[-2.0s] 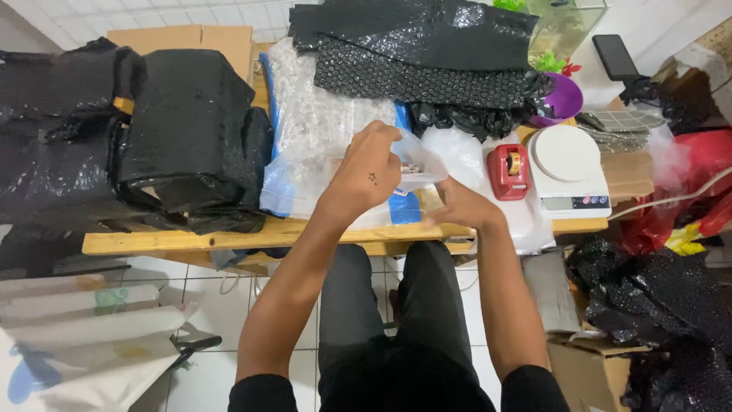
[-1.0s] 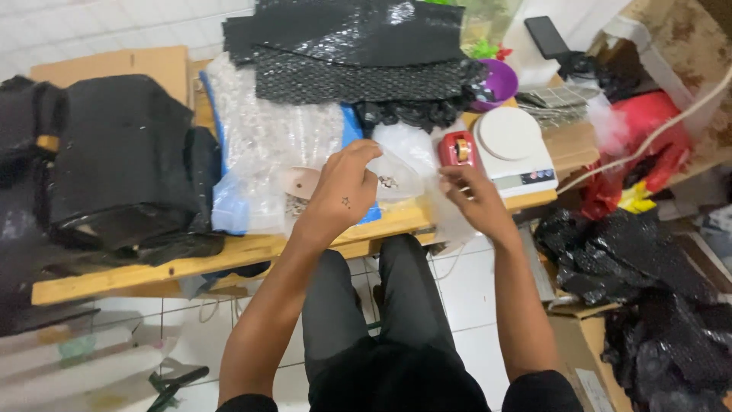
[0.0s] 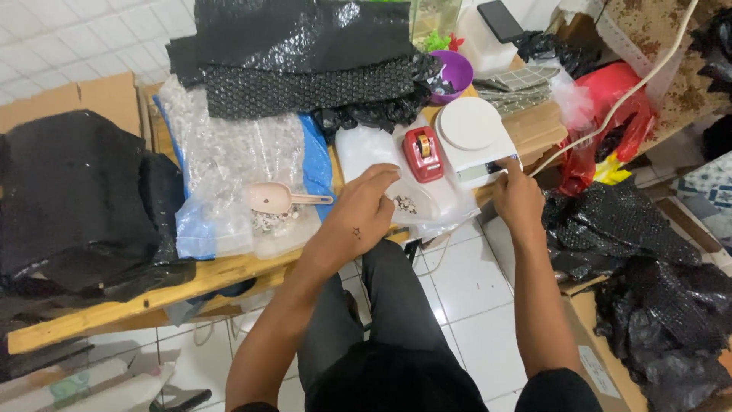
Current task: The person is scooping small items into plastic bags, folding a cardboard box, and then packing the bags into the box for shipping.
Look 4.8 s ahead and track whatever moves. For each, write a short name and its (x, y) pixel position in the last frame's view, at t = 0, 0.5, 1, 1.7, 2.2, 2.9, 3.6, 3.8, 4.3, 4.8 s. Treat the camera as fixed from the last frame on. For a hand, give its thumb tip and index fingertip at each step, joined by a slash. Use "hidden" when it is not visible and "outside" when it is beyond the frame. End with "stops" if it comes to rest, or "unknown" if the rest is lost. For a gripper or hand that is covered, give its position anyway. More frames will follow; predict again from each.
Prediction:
small clear plastic bag of pebbles: (409, 200) (426, 196) (441, 178) (480, 122) (482, 110) (479, 115) (476, 106) (463, 106) (473, 112) (473, 112)
left hand: (386, 193)/(400, 173) (405, 187)/(420, 169) (425, 159)/(440, 147) (475, 116)/(441, 132) (473, 106)/(455, 114) (467, 96)/(467, 78) (469, 97)/(470, 76) (442, 133)/(446, 99) (274, 221)/(274, 204) (250, 237)/(248, 217)
right hand: (504, 179)/(500, 165) (504, 157)/(492, 153) (468, 171)/(455, 133) (540, 109)/(481, 106) (522, 84)/(491, 86) (515, 103)/(477, 94) (505, 78)/(496, 74) (484, 86)/(475, 83) (320, 209)/(311, 198) (319, 211)/(319, 198)

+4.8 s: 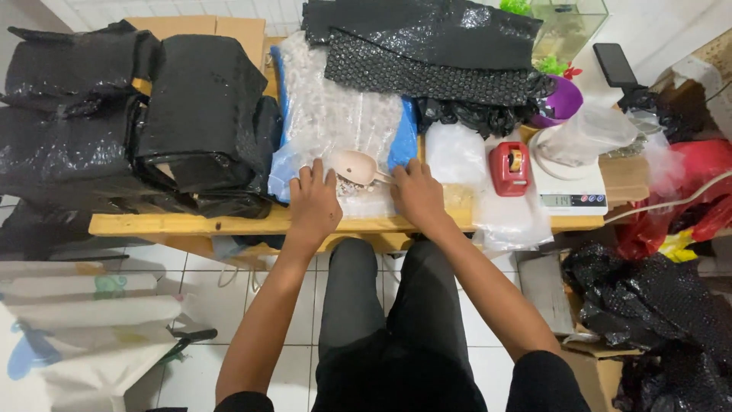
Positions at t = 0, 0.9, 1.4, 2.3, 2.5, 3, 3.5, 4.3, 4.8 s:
pale pink plastic scoop: (359, 168) (358, 156) (375, 150) (355, 157) (366, 151) (359, 156) (373, 152) (510, 179) (653, 166)
left hand: (328, 195)/(331, 176) (320, 181)/(304, 142) (324, 182)/(317, 143) (326, 178)/(315, 141) (327, 179)/(316, 142) (331, 185)/(331, 146) (326, 175)/(317, 134) (407, 168)/(416, 156) (560, 162)/(574, 136)
right hand: (395, 190)/(398, 179) (371, 158)/(364, 150) (390, 146)/(385, 140) (381, 151)/(375, 149) (400, 147)/(391, 145) (365, 150)/(359, 145) (411, 152)/(402, 148) (564, 191)/(550, 186) (722, 190)/(703, 185)

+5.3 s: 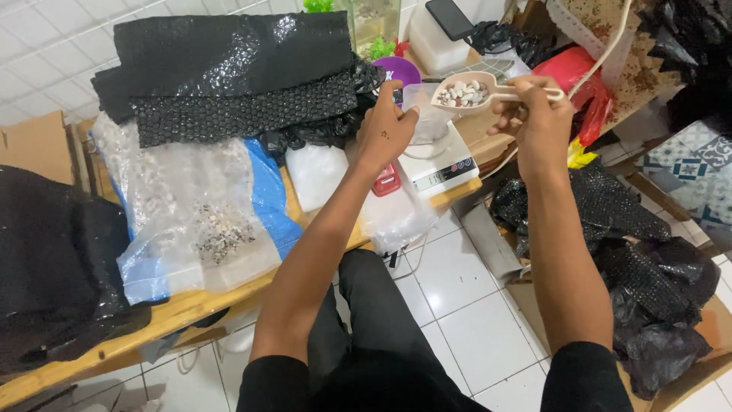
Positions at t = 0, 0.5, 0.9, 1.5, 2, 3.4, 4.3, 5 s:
small clear plastic bag of pebbles: (426, 114) (429, 114) (428, 113) (428, 114) (428, 112) (393, 119) (393, 119) (400, 125)
pale pink plastic scoop: (472, 93) (460, 86) (467, 84) (471, 83) (456, 83) (284, 227) hidden hidden
left hand: (412, 109)/(403, 87) (411, 108)/(409, 85) (413, 106)/(410, 87) (412, 102)/(416, 87) (416, 110)/(423, 105) (254, 226)/(262, 221) (257, 230)/(246, 204) (266, 230)/(255, 204)
right hand: (521, 83)/(512, 85) (501, 67)/(493, 75) (510, 69)/(503, 72) (521, 71)/(511, 75) (487, 67)/(483, 74) (328, 202)/(324, 199) (364, 112)/(358, 103) (430, 111)/(426, 118)

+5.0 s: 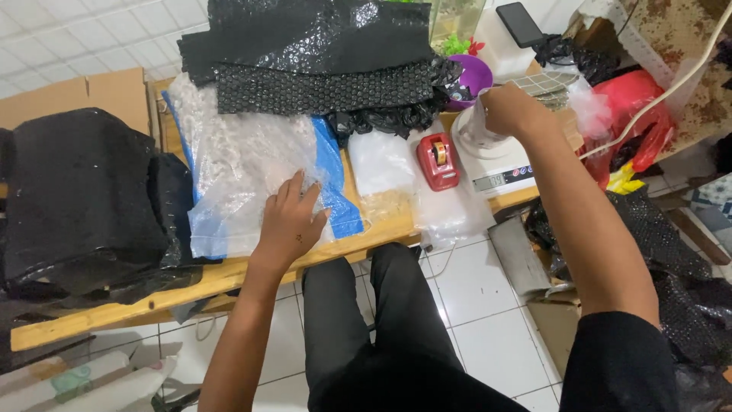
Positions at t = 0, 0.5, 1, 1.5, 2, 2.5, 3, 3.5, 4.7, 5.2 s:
small clear plastic bag of pebbles: (480, 124) (480, 123) (492, 118) (494, 118) (495, 118) (496, 116) (498, 115) (502, 120) stops
left hand: (326, 211)/(319, 184) (316, 218)/(312, 194) (313, 220)/(308, 198) (311, 222)/(309, 198) (313, 222)/(309, 201) (312, 222)/(306, 201) (310, 224)/(304, 199) (268, 211)/(266, 205) (281, 236)/(270, 214) (276, 237)/(265, 213)
right hand: (502, 115)/(496, 121) (499, 122)/(488, 114) (513, 86)/(511, 84) (514, 88)/(511, 85) (519, 94)/(513, 88) (519, 90)/(514, 88) (520, 93)/(518, 90) (460, 138)/(443, 118) (267, 206)/(263, 205) (179, 138)/(180, 137)

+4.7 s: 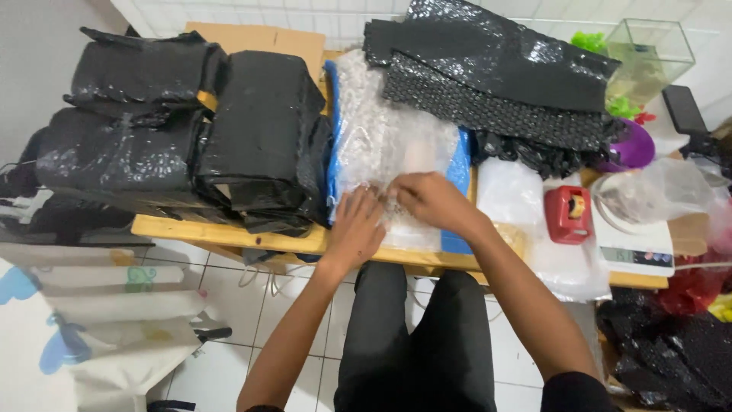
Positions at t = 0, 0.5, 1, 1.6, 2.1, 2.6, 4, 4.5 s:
brown cardboard box: (257, 41) (257, 41) (255, 47) (255, 19) (403, 8) (488, 96) (492, 179) (467, 187)
left hand: (385, 226)/(384, 202) (383, 225)/(383, 200) (377, 225)/(377, 199) (375, 223)/(379, 201) (382, 220)/(382, 199) (420, 224)/(409, 192) (421, 251)/(424, 223) (426, 251)/(427, 219)
right hand: (398, 195)/(392, 192) (338, 106)/(337, 106) (318, 83)/(322, 86) (338, 56)/(344, 54) (491, 65)/(494, 56) (606, 120)/(599, 113) (490, 206)/(535, 155) (506, 218)/(509, 163)

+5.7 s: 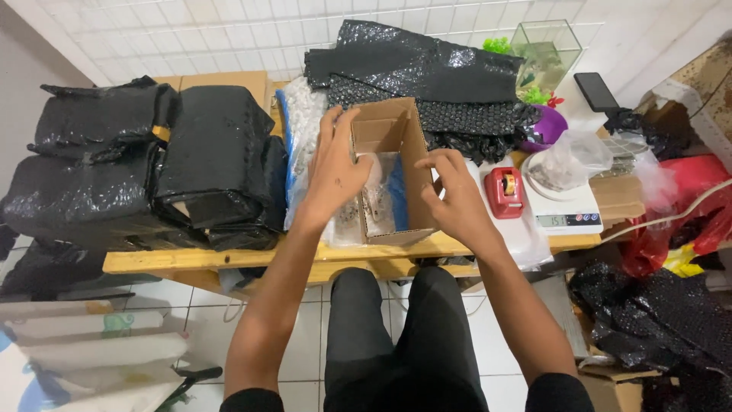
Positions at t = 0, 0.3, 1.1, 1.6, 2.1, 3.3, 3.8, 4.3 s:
left hand: (367, 161)/(359, 114) (356, 143)/(365, 131) (394, 153)/(388, 119) (395, 137)/(381, 118) (376, 149)/(379, 106) (375, 129)/(387, 118) (374, 148)/(391, 128) (377, 155)/(378, 141)
right hand: (428, 186)/(417, 166) (429, 188)/(417, 165) (426, 187)/(413, 162) (425, 189)/(421, 148) (399, 186)/(407, 152) (392, 209)/(381, 179) (394, 200)/(385, 179) (379, 236)/(383, 179)

